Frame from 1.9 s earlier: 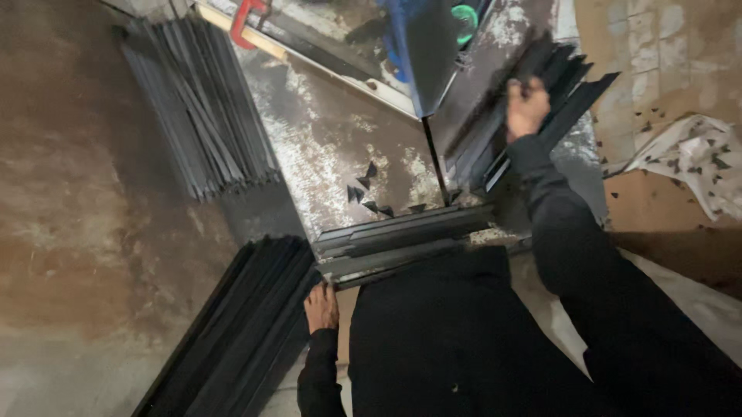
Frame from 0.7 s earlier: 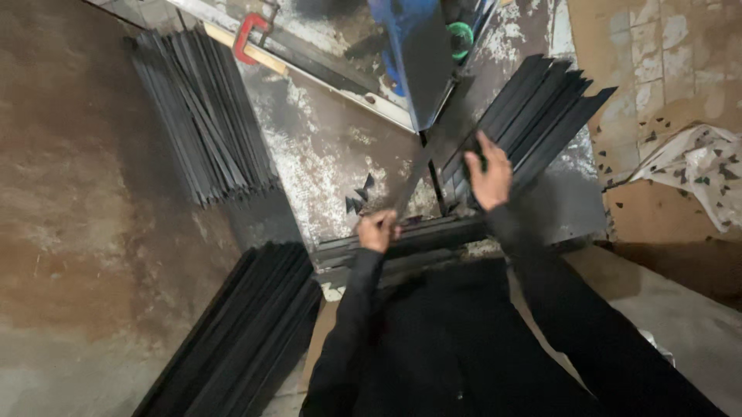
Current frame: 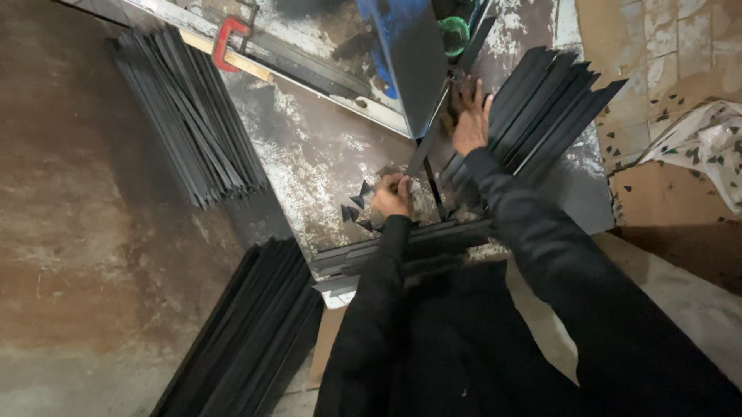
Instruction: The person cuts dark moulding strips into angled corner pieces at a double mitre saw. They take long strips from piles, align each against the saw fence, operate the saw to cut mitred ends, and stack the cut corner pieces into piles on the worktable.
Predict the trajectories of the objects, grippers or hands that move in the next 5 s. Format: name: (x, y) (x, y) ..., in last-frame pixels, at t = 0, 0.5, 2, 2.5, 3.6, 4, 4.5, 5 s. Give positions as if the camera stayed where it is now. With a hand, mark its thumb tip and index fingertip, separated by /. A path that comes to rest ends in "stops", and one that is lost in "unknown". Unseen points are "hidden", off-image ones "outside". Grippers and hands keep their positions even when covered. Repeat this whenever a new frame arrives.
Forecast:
dark moulding strip: (450, 98) (460, 77) (450, 91) (488, 129) (528, 128) (528, 128) hidden hidden
dark moulding strip: hidden hidden (396, 240) (403, 242) (438, 112) (456, 74) (451, 74) (437, 20)
left hand: (407, 165)/(400, 166) (415, 147)/(409, 147) (358, 261)/(352, 241) (346, 256)/(342, 249) (406, 183)/(412, 158) (424, 157)/(427, 148) (387, 269)/(382, 267) (345, 247)/(340, 235)
right hand: (433, 104)/(448, 59) (420, 125)/(460, 36) (440, 98)/(448, 68) (487, 102)/(518, 81) (424, 116)/(443, 74) (422, 112)/(456, 39) (422, 117)/(457, 40) (406, 65)/outside

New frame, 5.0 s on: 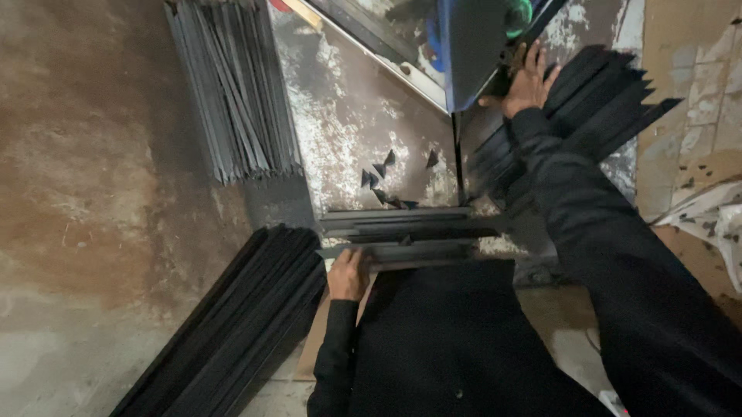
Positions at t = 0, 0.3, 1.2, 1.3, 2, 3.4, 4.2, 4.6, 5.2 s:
dark moulding strip: (510, 60) (514, 97) (589, 193) (582, 192) (582, 192) hidden hidden hidden hidden
dark moulding strip: hidden hidden (434, 230) (445, 208) (499, 165) (504, 107) (512, 114) (497, 148) (588, 199)
left hand: (366, 257)/(363, 245) (343, 244)/(348, 224) (357, 263)/(360, 252) (384, 252)/(386, 243) (429, 219)/(439, 195) (346, 280)/(342, 276) (346, 263)/(342, 244) (333, 267)/(336, 254) (323, 278)/(323, 272)
right hand: (467, 94)/(525, 20) (495, 108)/(529, 66) (586, 175)/(607, 165) (573, 179)/(613, 165) (477, 166)/(526, 132) (468, 138)/(520, 71) (490, 117)/(517, 96) (490, 130)/(510, 109) (585, 183)/(614, 170)

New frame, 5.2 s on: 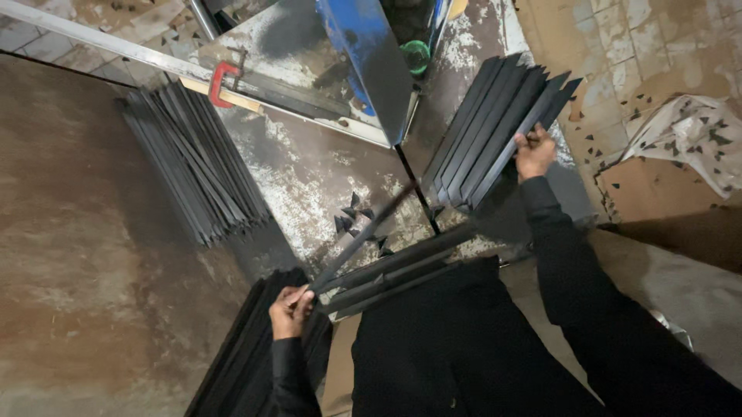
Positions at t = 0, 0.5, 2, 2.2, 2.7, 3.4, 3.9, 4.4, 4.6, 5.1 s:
dark moulding strip: (362, 237) (415, 161) (424, 99) (424, 99) (441, 135) (464, 171) (554, 181) hidden hidden hidden
dark moulding strip: hidden hidden hidden hidden hidden hidden (434, 334) (468, 254) (471, 220) (456, 163)
left hand: (311, 293)/(310, 288) (386, 210)/(385, 204) (335, 279)/(331, 279) (328, 310)/(325, 308) (366, 340)/(353, 322) (380, 355)/(380, 339) (378, 366)/(378, 356) (418, 318)/(417, 309) (436, 276)/(436, 271) (427, 217)/(418, 207)
right hand: (513, 127)/(534, 108) (425, 154)/(434, 127) (402, 131)/(426, 77) (401, 131)/(425, 75) (412, 154)/(438, 104) (454, 155)/(458, 151) (556, 159)/(572, 149) (498, 238)/(481, 222) (462, 215)/(477, 197) (438, 163)/(451, 121)

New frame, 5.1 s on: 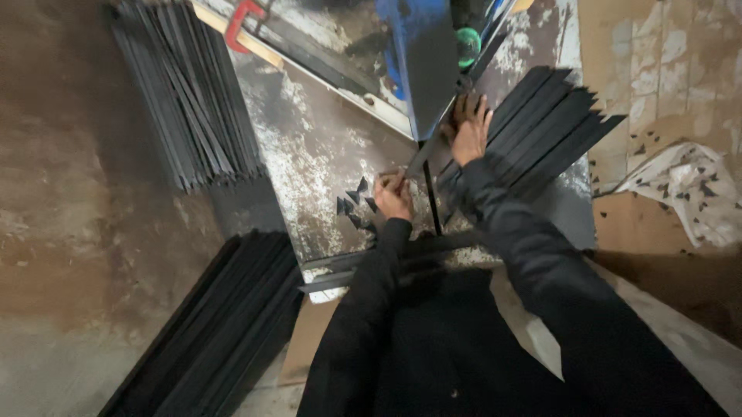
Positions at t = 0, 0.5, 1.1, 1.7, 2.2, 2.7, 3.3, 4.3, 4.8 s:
dark moulding strip: (451, 118) (463, 90) (456, 78) (459, 64) (458, 118) (540, 160) hidden hidden hidden
dark moulding strip: hidden hidden hidden hidden hidden (373, 241) (425, 162) (475, 85) (472, 86)
left hand: (408, 170)/(402, 158) (415, 148)/(411, 147) (321, 268)/(316, 267) (308, 255)/(302, 233) (311, 257)/(307, 250) (300, 271)/(297, 261) (366, 221)/(373, 204) (428, 165)/(434, 140) (432, 162)/(436, 151)
right hand: (433, 113)/(457, 70) (428, 119)/(468, 48) (429, 110)/(466, 43) (430, 96)/(466, 34) (454, 94)/(476, 75) (555, 122)/(601, 107) (511, 139)/(527, 129) (454, 93)/(484, 44) (438, 125)/(475, 56)

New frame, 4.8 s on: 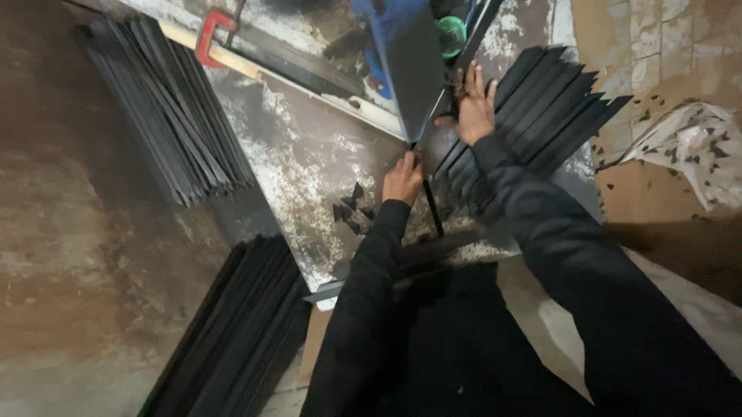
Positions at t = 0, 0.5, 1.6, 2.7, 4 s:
dark moulding strip: (454, 79) (452, 74) (475, 162) (532, 151) (532, 151)
dark moulding strip: hidden hidden hidden (455, 209) (488, 131)
left hand: (420, 162)/(423, 150) (356, 297)/(350, 300) (362, 308)/(361, 293) (414, 257)/(411, 249) (441, 185)/(437, 184)
right hand: (422, 123)/(455, 47) (423, 116)/(455, 49) (469, 164)/(478, 146) (486, 205)/(501, 189) (457, 156)/(488, 98)

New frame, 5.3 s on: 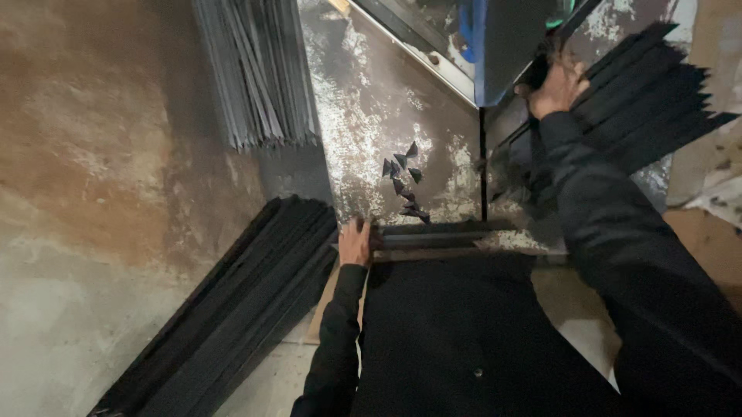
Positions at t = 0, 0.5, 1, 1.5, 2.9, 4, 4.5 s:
dark moulding strip: (543, 63) (535, 95) (626, 170) hidden hidden hidden hidden
dark moulding strip: (427, 229) (424, 247) (422, 213) (492, 162) (547, 80) (547, 82) (543, 129)
left hand: (367, 228)/(370, 213) (368, 240)/(376, 224) (348, 254)/(351, 249) (432, 210)/(434, 203) (483, 139)/(476, 137) (363, 267)/(352, 250) (364, 284)/(363, 267)
right hand: (510, 76)/(555, 35) (537, 84)/(558, 62) (635, 152)/(684, 133) (562, 144)/(573, 137) (512, 102)/(570, 24) (501, 99)/(552, 31) (534, 129)/(565, 108)

